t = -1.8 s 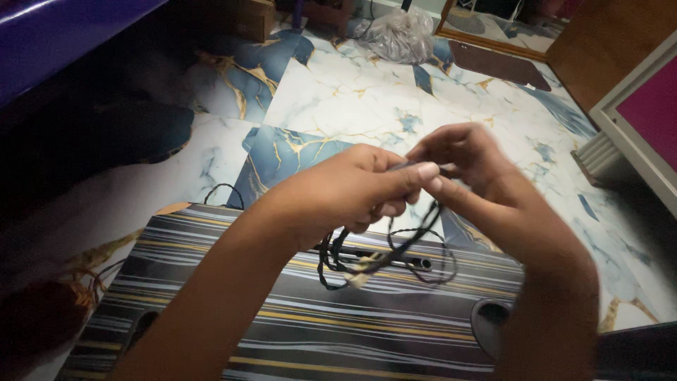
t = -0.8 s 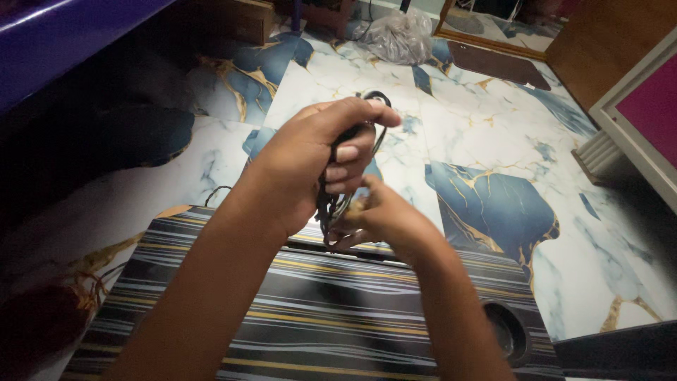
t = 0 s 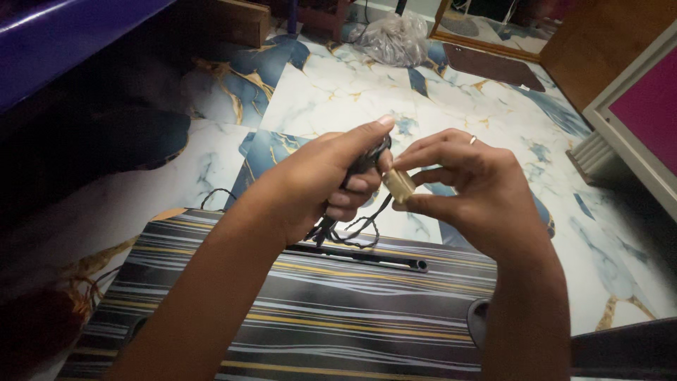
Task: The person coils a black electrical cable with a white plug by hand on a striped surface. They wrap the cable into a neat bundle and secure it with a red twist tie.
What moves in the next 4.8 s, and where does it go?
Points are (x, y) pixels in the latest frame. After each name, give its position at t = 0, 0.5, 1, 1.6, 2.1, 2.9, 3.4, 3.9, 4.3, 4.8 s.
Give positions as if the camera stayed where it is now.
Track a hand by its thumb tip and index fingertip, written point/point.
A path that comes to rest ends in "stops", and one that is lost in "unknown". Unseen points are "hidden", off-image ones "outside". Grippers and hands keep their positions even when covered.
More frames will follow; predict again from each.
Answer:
black cable with white plug: (360, 196) (365, 212) (368, 212) (387, 223) (392, 190) (398, 189) (394, 188) (382, 212) (395, 180) (399, 174)
left hand: (383, 120)/(383, 168) (410, 218)/(386, 220) (395, 194)/(396, 178) (409, 186)/(392, 179) (394, 125)/(386, 129) (404, 138)/(394, 158) (396, 144)/(382, 141) (412, 165)/(393, 186) (407, 125)/(399, 161) (387, 92)/(385, 142)
right hand: (400, 204)/(397, 164) (391, 217)/(398, 138) (395, 188)/(378, 161) (408, 152)/(396, 150) (408, 146)/(401, 154) (405, 177)/(403, 163) (420, 175)/(414, 177) (402, 175)/(403, 166) (426, 146)/(424, 149) (404, 158)/(404, 162)

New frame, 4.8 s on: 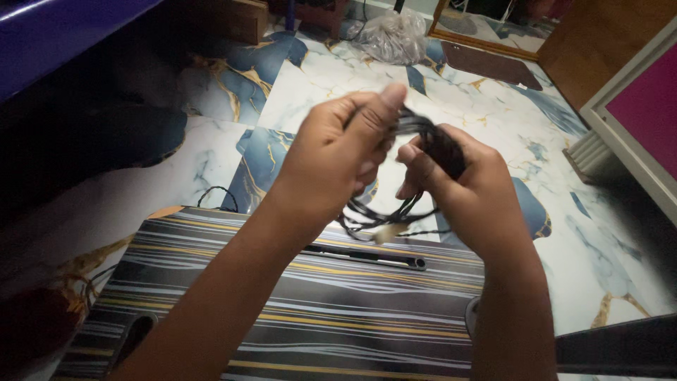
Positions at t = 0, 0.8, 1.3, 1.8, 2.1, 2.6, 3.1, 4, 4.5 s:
black cable with white plug: (400, 175) (393, 146) (404, 182) (381, 216) (380, 219) (381, 211) (383, 209) (378, 216) (377, 207)
left hand: (391, 91)/(387, 142) (362, 61)/(363, 125) (409, 146)/(397, 166) (407, 184)/(398, 201) (414, 175)/(398, 201) (399, 131)/(401, 186) (412, 152)/(396, 188) (418, 170)/(404, 200) (401, 148)/(402, 185)
right hand: (404, 159)/(404, 163) (396, 154)/(386, 153) (432, 164)/(443, 127) (399, 196)/(419, 122) (406, 206)/(412, 150) (444, 205)/(437, 153) (440, 160)/(433, 146) (427, 158)/(426, 147) (433, 159)/(430, 140)

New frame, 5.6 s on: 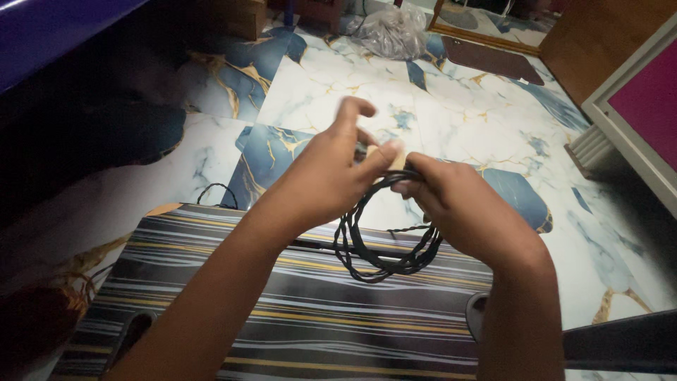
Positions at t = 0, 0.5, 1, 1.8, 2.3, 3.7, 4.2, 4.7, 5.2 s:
black cable with white plug: (388, 224) (381, 233) (401, 169) (386, 224) (381, 234) (402, 193) (391, 214) (398, 179) (390, 219)
left hand: (397, 150)/(377, 125) (395, 213)/(390, 174) (392, 151)/(384, 128) (418, 186)/(390, 203) (416, 187)/(394, 221) (422, 133)/(412, 176) (434, 160)/(413, 214) (416, 125)/(417, 195) (430, 170)/(407, 206)
right hand: (398, 188)/(399, 185) (401, 206)/(393, 189) (418, 154)/(410, 151) (399, 184)/(391, 169) (398, 187)/(396, 182) (429, 137)/(427, 136) (402, 173)/(400, 154) (425, 142)/(419, 141) (401, 158)/(406, 151)

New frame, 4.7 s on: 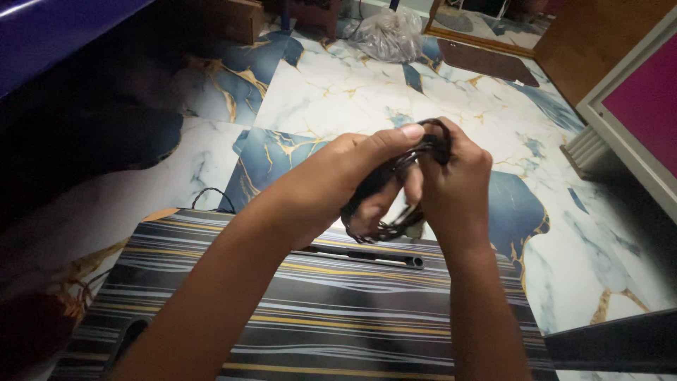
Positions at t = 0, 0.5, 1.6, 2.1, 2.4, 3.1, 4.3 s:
black cable with white plug: (394, 182) (386, 221) (380, 198) (377, 178) (378, 184) (370, 185) (391, 219)
left hand: (410, 128)/(412, 198) (425, 173)/(403, 209) (403, 138)/(384, 188) (383, 105)/(360, 162) (379, 107)/(359, 166) (370, 130)/(381, 169) (422, 178)/(391, 152)
right hand: (420, 145)/(415, 144) (397, 161)/(401, 154) (388, 173)/(401, 121) (379, 231)/(370, 178) (398, 195)/(375, 158) (404, 156)/(392, 147) (406, 158)/(380, 146)

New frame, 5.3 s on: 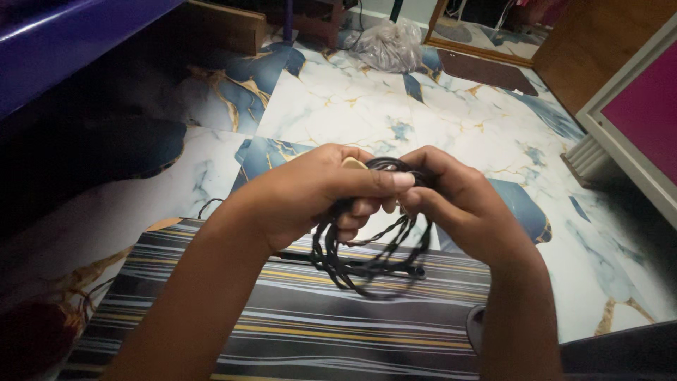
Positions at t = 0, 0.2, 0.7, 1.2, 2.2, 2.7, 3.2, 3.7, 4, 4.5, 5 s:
black cable with white plug: (372, 228) (384, 226) (378, 230) (391, 227) (388, 228) (380, 239) (395, 209) (409, 211) (406, 244) (406, 223) (407, 234)
left hand: (403, 174)/(392, 201) (380, 123)/(392, 207) (404, 174)/(417, 225) (404, 195)/(424, 226) (408, 203)/(412, 230) (404, 148)/(391, 234) (431, 163)/(386, 212) (434, 152)/(405, 223) (440, 176)/(414, 240) (427, 178)/(398, 219) (428, 171)/(410, 222)
right hand: (405, 190)/(396, 182) (410, 185)/(395, 178) (399, 193)/(389, 168) (399, 197)/(388, 167) (416, 188)/(401, 166) (400, 190)/(385, 171) (404, 164)/(401, 156) (425, 148)/(423, 168) (409, 166)/(424, 190) (410, 214)/(410, 212) (414, 190)/(415, 190)

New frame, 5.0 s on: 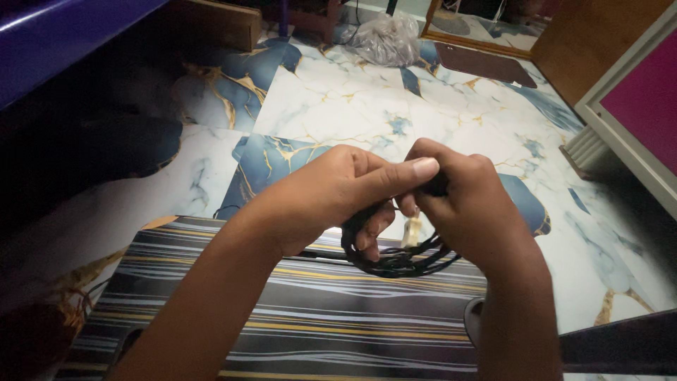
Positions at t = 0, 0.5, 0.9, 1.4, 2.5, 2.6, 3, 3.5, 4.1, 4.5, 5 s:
black cable with white plug: (402, 228) (385, 242) (404, 192) (393, 192) (403, 193) (392, 215) (401, 221) (397, 184) (389, 209) (389, 221) (399, 232)
left hand: (421, 162)/(405, 215) (432, 209)/(396, 245) (413, 150)/(406, 193) (406, 155)/(408, 192) (412, 135)/(404, 205) (419, 142)/(408, 209) (433, 194)/(415, 222) (403, 135)/(414, 166) (409, 187)/(374, 146) (405, 220)/(380, 175) (403, 207)/(386, 198)
right hand: (409, 182)/(410, 182) (404, 216)/(400, 204) (414, 170)/(413, 166) (424, 146)/(435, 135) (427, 142)/(422, 167) (418, 146)/(417, 165) (411, 185)/(429, 180) (405, 176)/(417, 135) (409, 184)/(401, 170) (398, 210)/(392, 199) (387, 212)/(416, 202)

